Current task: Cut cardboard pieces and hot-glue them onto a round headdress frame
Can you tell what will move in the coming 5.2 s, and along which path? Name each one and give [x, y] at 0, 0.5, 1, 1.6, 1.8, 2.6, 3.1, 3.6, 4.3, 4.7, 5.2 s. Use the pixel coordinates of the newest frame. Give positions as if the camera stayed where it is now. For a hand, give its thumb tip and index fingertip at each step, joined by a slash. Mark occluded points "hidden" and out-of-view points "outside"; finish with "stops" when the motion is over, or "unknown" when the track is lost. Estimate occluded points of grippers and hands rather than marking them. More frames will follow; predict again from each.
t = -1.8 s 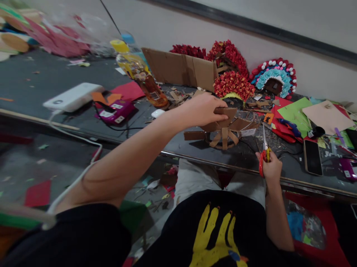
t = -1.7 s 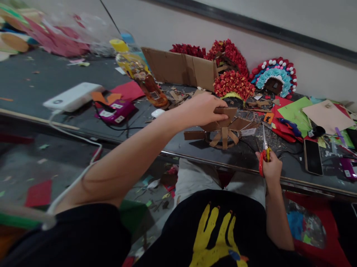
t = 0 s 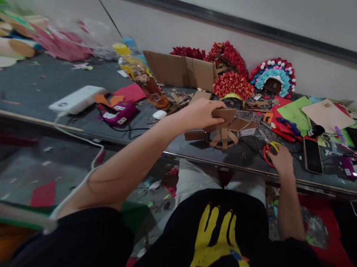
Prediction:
left hand: [222, 120]/[224, 111] [222, 120]/[225, 110] [216, 126]/[212, 124] [216, 126]/[208, 124] [215, 126]/[208, 123] [221, 126]/[212, 125] [221, 125]/[207, 127] unknown
right hand: [268, 151]/[273, 146] [236, 125]/[237, 111] [228, 124]/[228, 120] [227, 123]/[227, 118] [227, 123]/[228, 119] [236, 124]/[233, 122] [233, 127]/[231, 119] [232, 125]/[228, 122] [235, 126]/[232, 125] [233, 124]/[232, 125] [234, 123]/[232, 124]

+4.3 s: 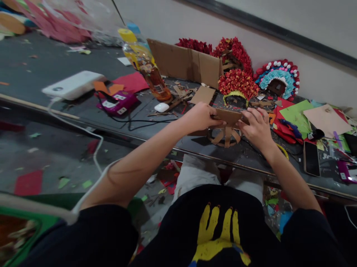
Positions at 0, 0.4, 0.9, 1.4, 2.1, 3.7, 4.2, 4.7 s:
trapezoid cardboard piece: [229, 117] [229, 114] [229, 112] [229, 110] [230, 112] stops
right hand: [240, 125]/[236, 124] [238, 123]/[237, 124] [239, 122]/[237, 123] [236, 124]/[233, 123] [238, 135]/[239, 139] [235, 119]/[230, 115] stops

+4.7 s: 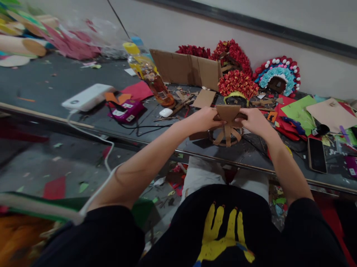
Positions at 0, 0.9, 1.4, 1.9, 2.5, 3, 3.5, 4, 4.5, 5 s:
trapezoid cardboard piece: [228, 113] [227, 113] [228, 113] [228, 112] [228, 110] [222, 149] [236, 142] [224, 137] [235, 135] [234, 138]
blue hot glue gun: [294, 125] [294, 125] [294, 125] [294, 125] [294, 125] [292, 123] [298, 126] [291, 128] [284, 130] [276, 136]
round cardboard headdress frame: [227, 133] [227, 133] [227, 133] [227, 133] [227, 133] [227, 133] [227, 133] [231, 120] stops
right hand: [238, 120]/[232, 117] [238, 120]/[232, 115] [261, 114]/[259, 111] [287, 146]/[287, 147] [299, 146]/[298, 147] [294, 129]/[297, 130] [286, 136]/[296, 136] [278, 135]/[287, 138] [273, 136]/[285, 133] [268, 141]/[281, 135]

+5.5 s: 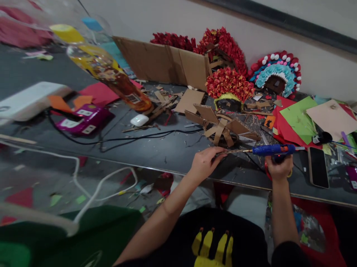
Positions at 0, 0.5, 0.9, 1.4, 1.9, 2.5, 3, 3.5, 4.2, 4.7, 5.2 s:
trapezoid cardboard piece: [225, 153] [226, 152] [226, 153] [225, 152] [225, 152] [227, 147] [234, 147] [236, 149] stops
blue hot glue gun: [275, 151] [276, 151] [277, 150] [277, 150] [277, 150] [279, 148] [290, 142] [282, 149] [282, 148] [284, 147] [286, 145]
left hand: [224, 155]/[224, 152] [225, 155]/[225, 152] [224, 155]/[225, 152] [224, 155]/[224, 152] [224, 155]/[224, 152] [220, 151]/[220, 149] [227, 152]/[228, 149] [233, 153]/[234, 148] stops
right hand: [265, 154]/[281, 147] [265, 155]/[281, 147] [266, 155]/[282, 148] [267, 154]/[283, 147] [267, 154]/[283, 147] [269, 151]/[284, 146] [274, 149]/[296, 138] [274, 154]/[290, 144] [276, 154]/[290, 143] [278, 154]/[291, 144] [280, 153]/[293, 143]

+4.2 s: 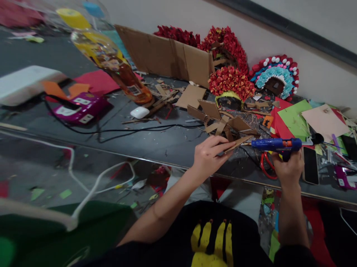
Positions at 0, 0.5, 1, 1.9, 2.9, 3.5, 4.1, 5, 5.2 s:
blue hot glue gun: [279, 145] [281, 144] [282, 143] [285, 142] [283, 143] [286, 143] [287, 143] [282, 144] [282, 144]
right hand: [273, 151]/[286, 141] [274, 151]/[287, 142] [277, 151]/[289, 142] [279, 149]/[293, 141] [277, 150]/[291, 141] [281, 150]/[292, 142] [282, 150]/[293, 143] [267, 148]/[278, 150] [269, 149]/[277, 151]

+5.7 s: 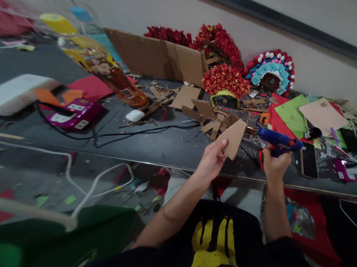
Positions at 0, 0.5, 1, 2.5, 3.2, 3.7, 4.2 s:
blue hot glue gun: [279, 140] [278, 142] [279, 144] [282, 143] [280, 143] [278, 147] [276, 149]
left hand: [228, 141]/[226, 143] [228, 140]/[228, 139] [229, 139]/[229, 139] [228, 138]/[229, 137] stops
right hand: [267, 146]/[275, 147] [267, 147]/[273, 149] [268, 149]/[273, 153] [266, 146]/[276, 151] [269, 148]/[274, 152] [269, 151]/[273, 155] [265, 152]/[271, 156]

